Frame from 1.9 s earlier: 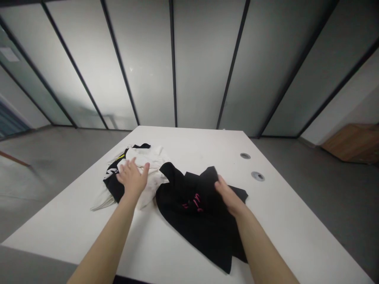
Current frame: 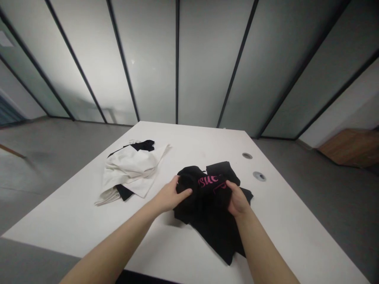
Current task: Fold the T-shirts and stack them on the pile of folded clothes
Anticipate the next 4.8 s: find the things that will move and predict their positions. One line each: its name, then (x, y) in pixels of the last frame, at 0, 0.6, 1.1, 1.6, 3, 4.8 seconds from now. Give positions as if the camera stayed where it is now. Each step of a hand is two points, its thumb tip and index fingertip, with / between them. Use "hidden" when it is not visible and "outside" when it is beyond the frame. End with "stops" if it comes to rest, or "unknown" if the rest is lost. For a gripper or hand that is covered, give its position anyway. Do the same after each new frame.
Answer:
black T-shirt with pink lettering: (207, 193) (194, 159) (174, 193) (148, 170) (112, 180) (112, 180)
black Nike T-shirt: (236, 233) (236, 233) (236, 233) (236, 233) (230, 187) (210, 208)
left hand: (186, 189)/(185, 181) (115, 98)/(122, 96) (183, 160)/(178, 150) (132, 126)/(132, 120) (199, 167)/(197, 162) (206, 187)/(199, 162)
right hand: (223, 180)/(218, 180) (320, 142)/(319, 130) (208, 179)/(203, 174) (214, 198)/(218, 199) (259, 177)/(239, 172) unknown

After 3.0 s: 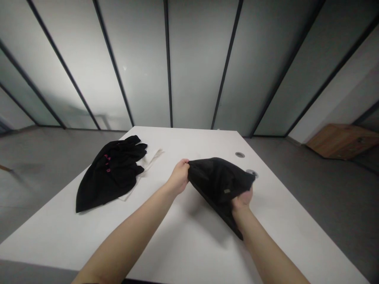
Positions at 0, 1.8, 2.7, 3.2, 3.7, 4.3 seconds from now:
black Nike T-shirt: (218, 185) (200, 206) (102, 128) (117, 160) (114, 161) (119, 164)
left hand: (192, 168)/(190, 164) (199, 187)/(192, 164) (110, 112)/(96, 110) (127, 159)/(119, 157) (98, 142)/(101, 146) (126, 162)/(117, 159)

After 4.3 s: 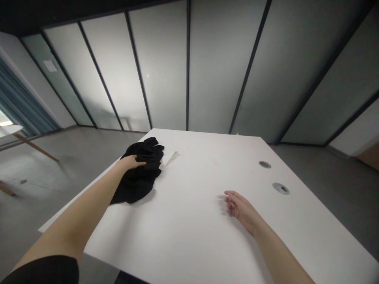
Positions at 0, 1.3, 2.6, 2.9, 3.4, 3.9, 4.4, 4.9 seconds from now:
black Nike T-shirt: (140, 164) (140, 162) (140, 162) (140, 162) (140, 162) (140, 162) (142, 163) (146, 158)
left hand: (146, 162)/(138, 159) (203, 192)/(201, 180) (196, 187)/(194, 177) (195, 187)/(194, 177) (196, 187)/(194, 177) (194, 186)/(193, 178) (147, 165)/(139, 160) (161, 164)/(156, 160)
right hand: (225, 194)/(226, 195) (209, 193)/(211, 183) (214, 190)/(214, 182) (214, 190)/(214, 182) (214, 191)/(214, 182) (209, 196)/(203, 190) (208, 201)/(203, 203) (210, 198)/(205, 199)

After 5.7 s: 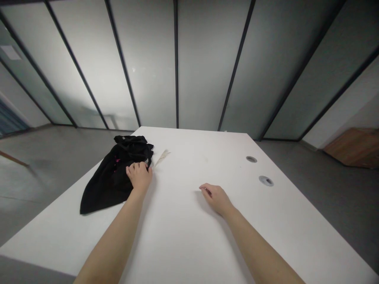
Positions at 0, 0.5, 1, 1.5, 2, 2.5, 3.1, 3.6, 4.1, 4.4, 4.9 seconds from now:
black Nike T-shirt: (133, 160) (181, 188) (184, 204) (181, 204) (179, 210) (179, 212) (183, 197) (180, 212) (190, 194) (187, 217) (198, 175)
left hand: (149, 168)/(147, 167) (200, 211)/(187, 209) (179, 184)/(177, 180) (172, 169)/(175, 170) (177, 180)/(178, 178) (172, 179)/(177, 177) (160, 164)/(165, 164) (162, 174)/(166, 177) (161, 167)/(159, 161) (160, 191)/(161, 189) (165, 168)/(164, 163)
right hand: (203, 190)/(199, 191) (204, 185)/(202, 182) (198, 193)/(200, 202) (211, 185)/(209, 184) (209, 185)/(211, 182) (207, 188)/(206, 185) (232, 180)/(227, 180) (218, 197)/(216, 194) (235, 176)/(234, 171) (232, 202)/(227, 200) (228, 179)/(231, 170)

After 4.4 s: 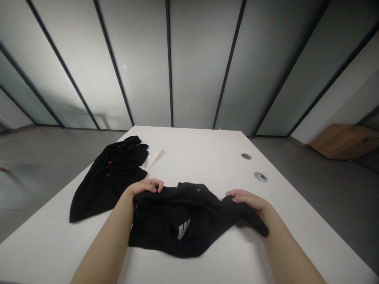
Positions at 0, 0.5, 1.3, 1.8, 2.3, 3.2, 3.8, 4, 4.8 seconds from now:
black Nike T-shirt: (187, 219) (196, 174) (196, 165) (197, 166) (201, 167) (201, 171) (199, 176) (200, 177) (201, 207)
left hand: (157, 193)/(158, 191) (162, 169)/(160, 163) (163, 180)/(167, 176) (164, 178)/(169, 173) (174, 189)/(175, 175) (179, 192)/(179, 181) (179, 185)/(178, 173) (180, 185)/(179, 174) (193, 192)/(189, 184)
right hand: (230, 201)/(225, 198) (225, 177)/(227, 168) (230, 183)/(226, 179) (226, 181)/(225, 179) (252, 183)/(248, 180) (206, 192)/(206, 181) (208, 187)/(212, 177) unknown

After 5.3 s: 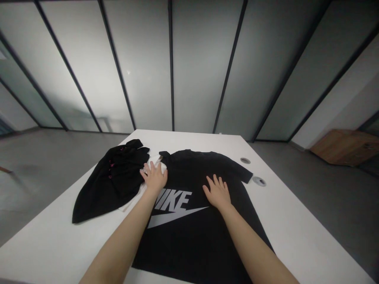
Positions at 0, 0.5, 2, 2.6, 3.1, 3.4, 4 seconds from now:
black Nike T-shirt: (200, 208) (200, 208) (195, 216) stops
left hand: (164, 171)/(159, 165) (152, 167)/(146, 162) (179, 177)/(175, 169) (164, 161)/(169, 161) (147, 167)/(147, 162) (155, 172)/(152, 168) (152, 162)/(153, 162)
right hand: (204, 186)/(208, 177) (204, 186)/(208, 177) (217, 173)/(215, 169) (216, 172)/(213, 167) (249, 174)/(244, 171) (249, 175)/(245, 172) (243, 173)/(236, 169)

